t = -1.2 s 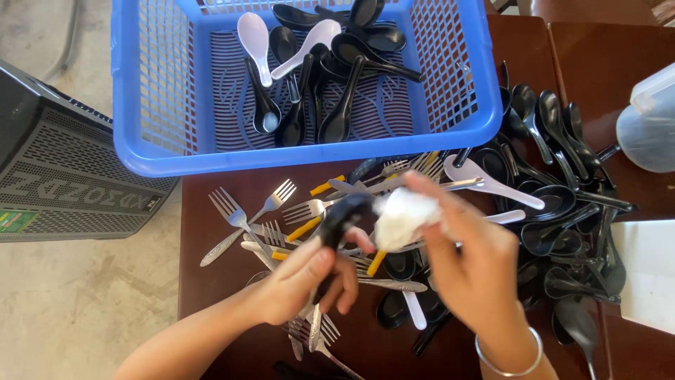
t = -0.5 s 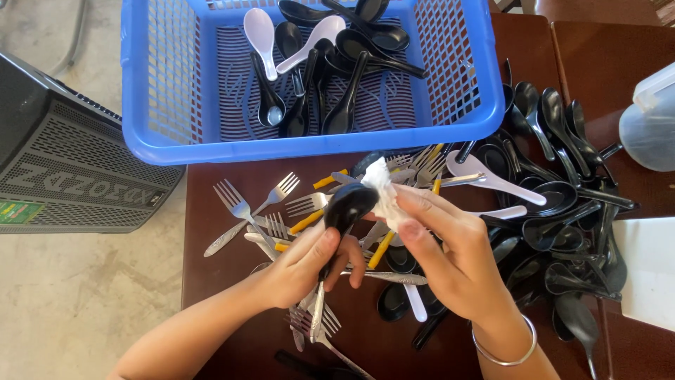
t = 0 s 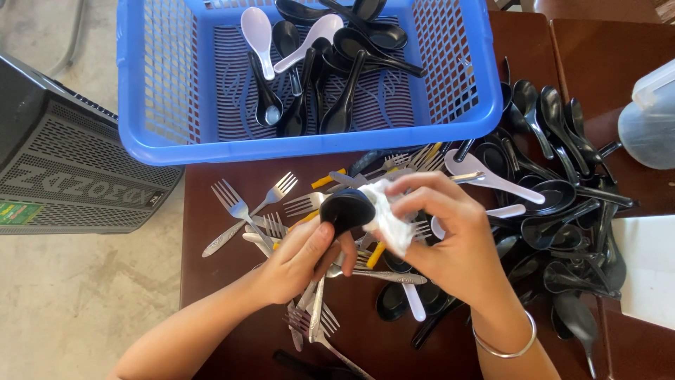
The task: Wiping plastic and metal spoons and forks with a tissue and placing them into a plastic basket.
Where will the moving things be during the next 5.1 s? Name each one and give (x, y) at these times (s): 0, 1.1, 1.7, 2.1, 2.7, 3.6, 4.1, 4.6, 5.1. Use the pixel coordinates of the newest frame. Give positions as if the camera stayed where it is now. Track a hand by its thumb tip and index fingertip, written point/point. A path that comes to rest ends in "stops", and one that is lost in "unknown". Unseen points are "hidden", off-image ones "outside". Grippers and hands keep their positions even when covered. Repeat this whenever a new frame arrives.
black plastic soup spoon: (340, 217) (311, 195) (319, 205) (320, 204) (379, 244) (345, 198) (365, 218) (356, 207) (351, 205)
white tissue: (388, 218) (359, 226) (362, 248) (386, 236) (406, 208) (399, 223) (373, 222) (398, 239) (363, 227)
left hand: (325, 222)/(364, 229) (344, 231)/(336, 211) (349, 231)/(334, 229) (344, 232)/(333, 225) (364, 259)/(367, 263) (342, 206)/(353, 195) (353, 240)/(364, 232) (346, 219)/(352, 243) (350, 221)/(367, 211)
right hand: (379, 230)/(388, 209) (375, 232)/(378, 214) (369, 289)/(364, 174) (397, 232)/(403, 216) (406, 209)/(434, 211) (427, 232)/(404, 144) (365, 222)/(359, 180) (377, 253)/(358, 215) (356, 235)/(362, 168)

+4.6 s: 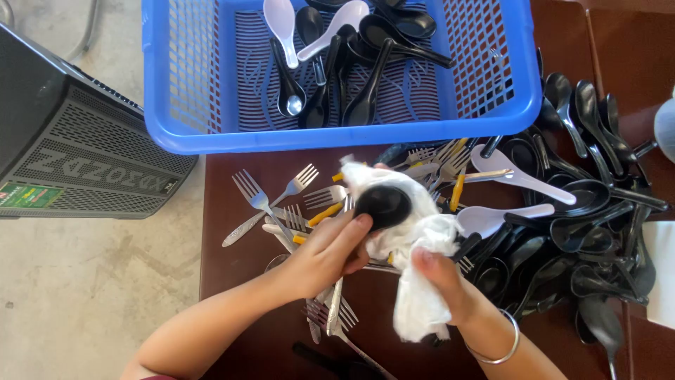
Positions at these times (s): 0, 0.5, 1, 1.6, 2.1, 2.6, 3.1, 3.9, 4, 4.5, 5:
black plastic soup spoon: (374, 209) (370, 207) (370, 227) (368, 209) (419, 187) (413, 175) (432, 195) (420, 233) (429, 228) (457, 224) (395, 220)
white tissue: (418, 245) (384, 231) (412, 266) (397, 253) (424, 170) (390, 210) (489, 167) (450, 205) (473, 198) (437, 245) (431, 224)
left hand: (364, 221)/(368, 246) (368, 224)/(385, 213) (371, 233)/(383, 200) (366, 217)/(367, 188) (367, 227)/(373, 189) (371, 234)/(371, 223) (384, 251)/(386, 226) (393, 280)/(386, 242) (389, 279)/(394, 231) (385, 274)/(398, 240) (361, 271)/(353, 210)
right hand: (396, 258)/(376, 217) (377, 240)/(384, 169) (444, 266)/(372, 183) (396, 250)/(392, 231) (430, 202)/(425, 181) (402, 223)/(400, 207) (481, 189)/(481, 173) (455, 231)/(452, 217) (465, 207)/(473, 190) (443, 257)/(432, 215) (428, 237)/(452, 221)

